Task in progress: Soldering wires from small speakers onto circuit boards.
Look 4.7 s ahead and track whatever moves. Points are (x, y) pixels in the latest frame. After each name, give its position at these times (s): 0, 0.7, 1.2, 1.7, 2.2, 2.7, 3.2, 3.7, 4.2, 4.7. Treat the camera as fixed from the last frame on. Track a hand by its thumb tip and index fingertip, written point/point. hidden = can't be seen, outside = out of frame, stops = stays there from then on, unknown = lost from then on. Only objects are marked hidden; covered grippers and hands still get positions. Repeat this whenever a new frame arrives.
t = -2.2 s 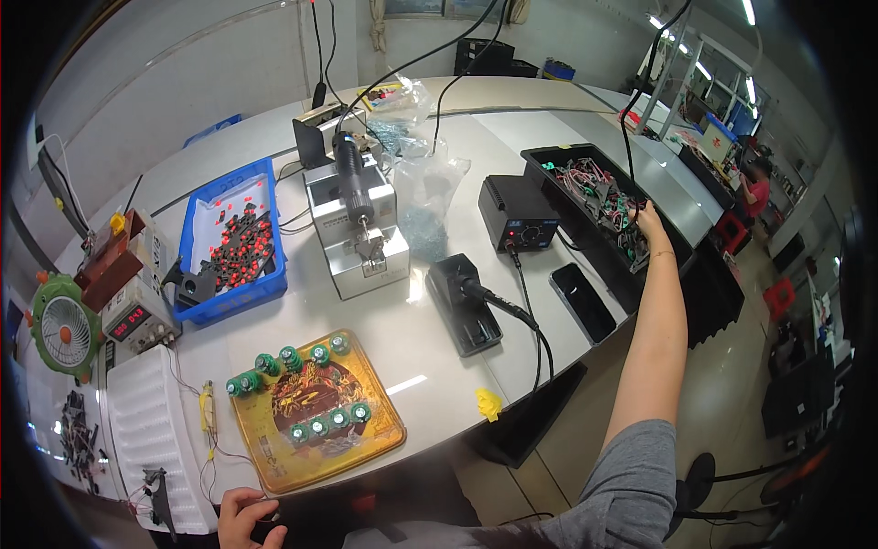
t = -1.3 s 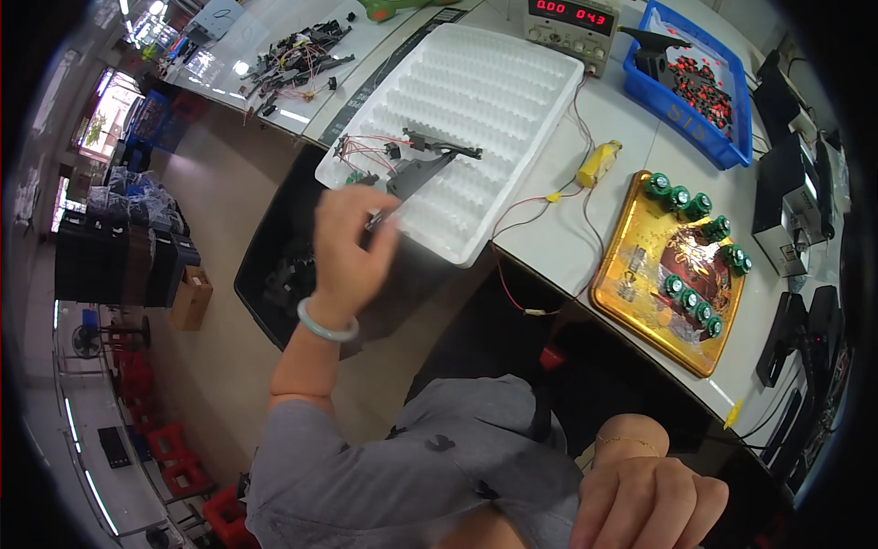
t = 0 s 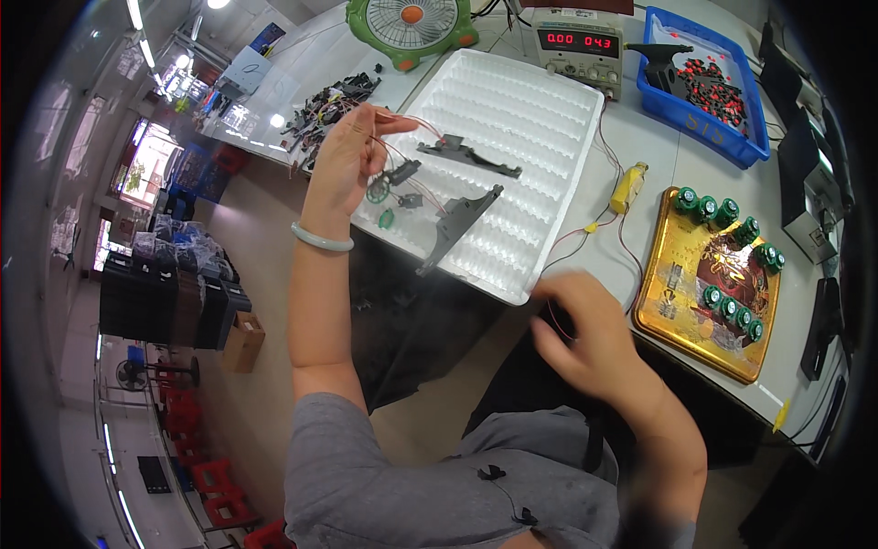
green circuit board wired to grey bracket and battery holder: (450, 151) (440, 181) (403, 95) (620, 189) (633, 296) (554, 362) (551, 379) (634, 358) (639, 354) (644, 354)
small round green speaker: (377, 189) (401, 222) (413, 164) (607, 313) (650, 387) (649, 386) (646, 375) (679, 295) (672, 279) (676, 282)
grey bracket with red wires and battery holder: (457, 221) (498, 238) (518, 237) stops
left hand: (362, 104)/(392, 120) (389, 161)/(401, 160) (335, 102)/(396, 80) (435, 232)/(569, 132) (566, 409)/(601, 249) (553, 421)/(538, 371) (547, 418)/(551, 389) (626, 430)/(648, 377) (631, 425)/(653, 369) (626, 379)/(631, 352)
right hand: (540, 331)/(540, 295) (465, 188)/(466, 195) (473, 220)/(477, 174) (618, 334)/(629, 296) (660, 400)/(667, 367) (661, 386)/(663, 365) (661, 369)/(660, 351) (686, 287)/(684, 281) (681, 287)/(681, 281) (643, 209)/(644, 192)

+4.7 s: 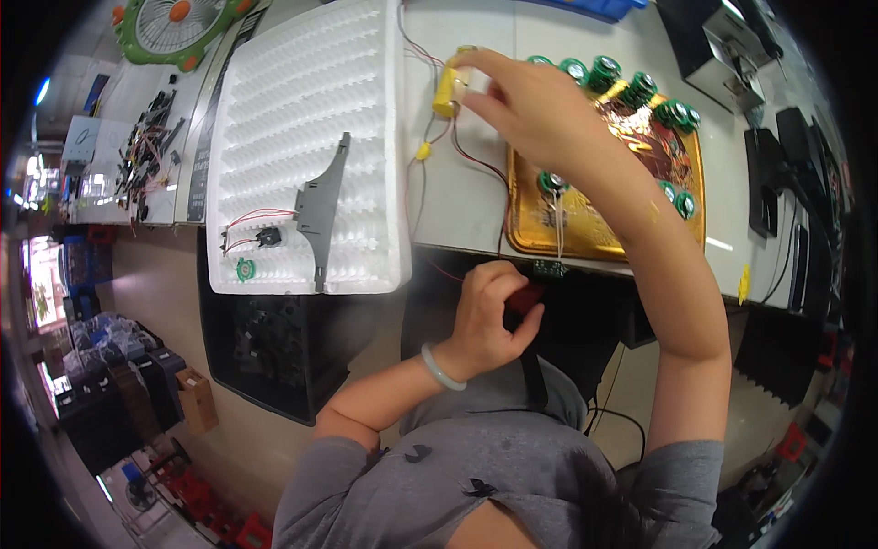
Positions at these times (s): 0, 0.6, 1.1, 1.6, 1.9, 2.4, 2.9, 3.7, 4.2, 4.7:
yellow taped power test probe: (451, 85) (498, 203) (552, 408) (577, 360) (578, 362) (576, 374) (582, 369) (569, 364) stops
left hand: (534, 310)/(524, 282) (520, 290)/(517, 266) (514, 301)/(525, 292) (515, 333)/(521, 321) (513, 341)/(523, 322) (526, 342)/(537, 309) (527, 350)/(535, 319) (536, 274)/(536, 288) (545, 276)/(542, 278) (545, 274)/(542, 273)
right hand: (476, 101)/(473, 79) (527, 276)/(509, 202) (565, 433)/(541, 395) (584, 378)/(572, 333) (577, 380)/(574, 336) (590, 358)/(547, 369) (595, 346)/(559, 357) (584, 350)/(545, 349) stops

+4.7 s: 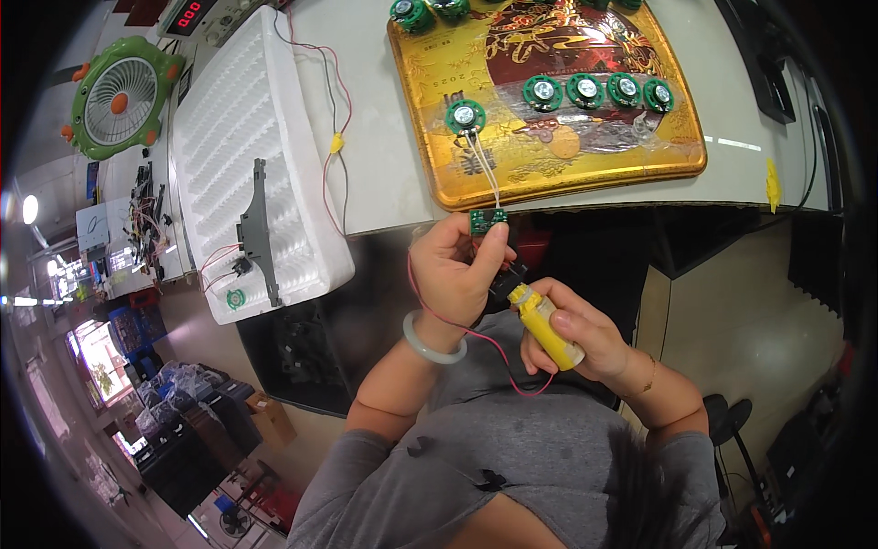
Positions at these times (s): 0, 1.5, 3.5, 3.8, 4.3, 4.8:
green circuit board wired to grey bracket and battery holder: (488, 222) (457, 204) (481, 221) (464, 195) hidden hidden
yellow taped power test probe: (546, 328) (486, 329) (310, 108) stops
black-handled soldering iron: hidden hidden hidden hidden (687, 131) (682, 165)
left hand: (501, 229)/(499, 229) (410, 235)/(453, 227) (471, 240)/(464, 213) (477, 184)/(459, 178) (470, 183)/(455, 176) (465, 181)/(455, 169)
right hand: (559, 310)/(521, 309) (507, 317)/(467, 315) unknown

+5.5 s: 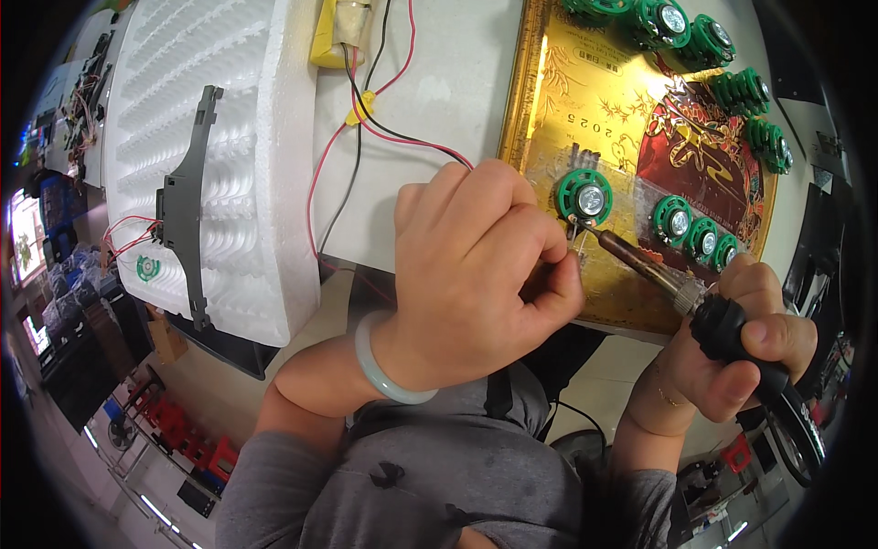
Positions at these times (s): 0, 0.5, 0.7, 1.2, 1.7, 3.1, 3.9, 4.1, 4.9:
green circuit board wired to grey bracket and battery holder: hidden hidden hidden hidden (510, 314) (520, 299) (517, 302) (506, 308) (574, 270)
black-handled soldering iron: (719, 325) (716, 331) (714, 329) (729, 340) (737, 332) (723, 323) (720, 324) (753, 343) (780, 363)
left hand: (531, 253)/(541, 254) (532, 253)/(544, 255) (532, 252)/(543, 254) (526, 275)/(531, 276) (535, 292)/(551, 276) (536, 278)/(550, 283) (527, 278)/(539, 289) (529, 286)/(540, 295) (605, 324)/(601, 315)
right hand: (738, 399)/(753, 334) (731, 402)/(753, 345) (728, 400)/(755, 344) (748, 414)/(766, 360) (746, 389)/(764, 346) (741, 388)/(757, 334) (732, 387)/(749, 339) (766, 406)/(774, 358) (791, 403)/(797, 365)

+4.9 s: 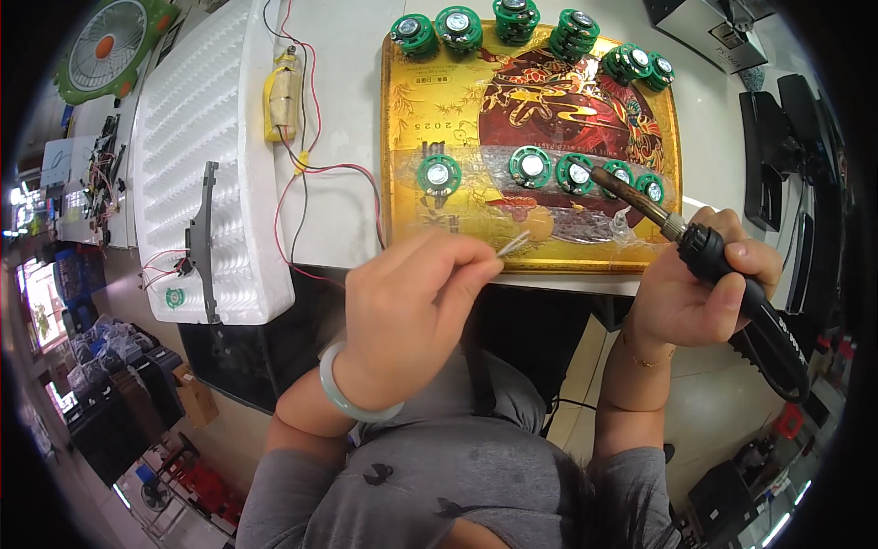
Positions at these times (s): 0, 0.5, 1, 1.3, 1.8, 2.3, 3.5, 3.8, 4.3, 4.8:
green circuit board wired to grey bracket and battery holder: (505, 251) (478, 305) (185, 435) (86, 211) (189, 105) stops
black-handled soldering iron: (702, 250) (698, 221) (702, 201) (705, 195) (703, 198) (696, 204) (553, 240) (540, 240) (552, 235) (562, 240)
left hand: (486, 267)/(475, 258) (435, 319)/(430, 316) (101, 467)/(100, 457) unknown
right hand: (736, 286)/(736, 248) (731, 253)/(732, 216) (738, 235)/(735, 203) (737, 226)/(736, 197) (732, 229)/(729, 204) (715, 232)/(726, 208) (578, 283)/(607, 242) (543, 295)/(585, 244) (567, 281)/(599, 240) (586, 297)/(609, 249)

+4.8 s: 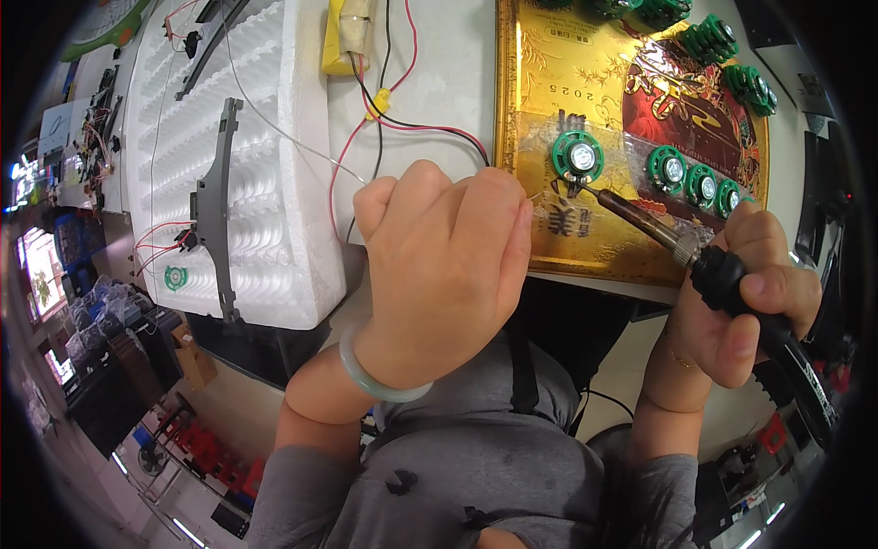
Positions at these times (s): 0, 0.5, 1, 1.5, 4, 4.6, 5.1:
black-handled soldering iron: (718, 273) (716, 267) (734, 274) (726, 272) (711, 257) stops
thin silver solder wire: (319, 151) (319, 152) (319, 152) hidden (342, 143) (341, 146) (347, 140)
right hand: (738, 341)/(755, 293) (732, 329)/(747, 285) (754, 337)/(767, 287) (744, 338)/(755, 284) (735, 319)/(745, 268) stops

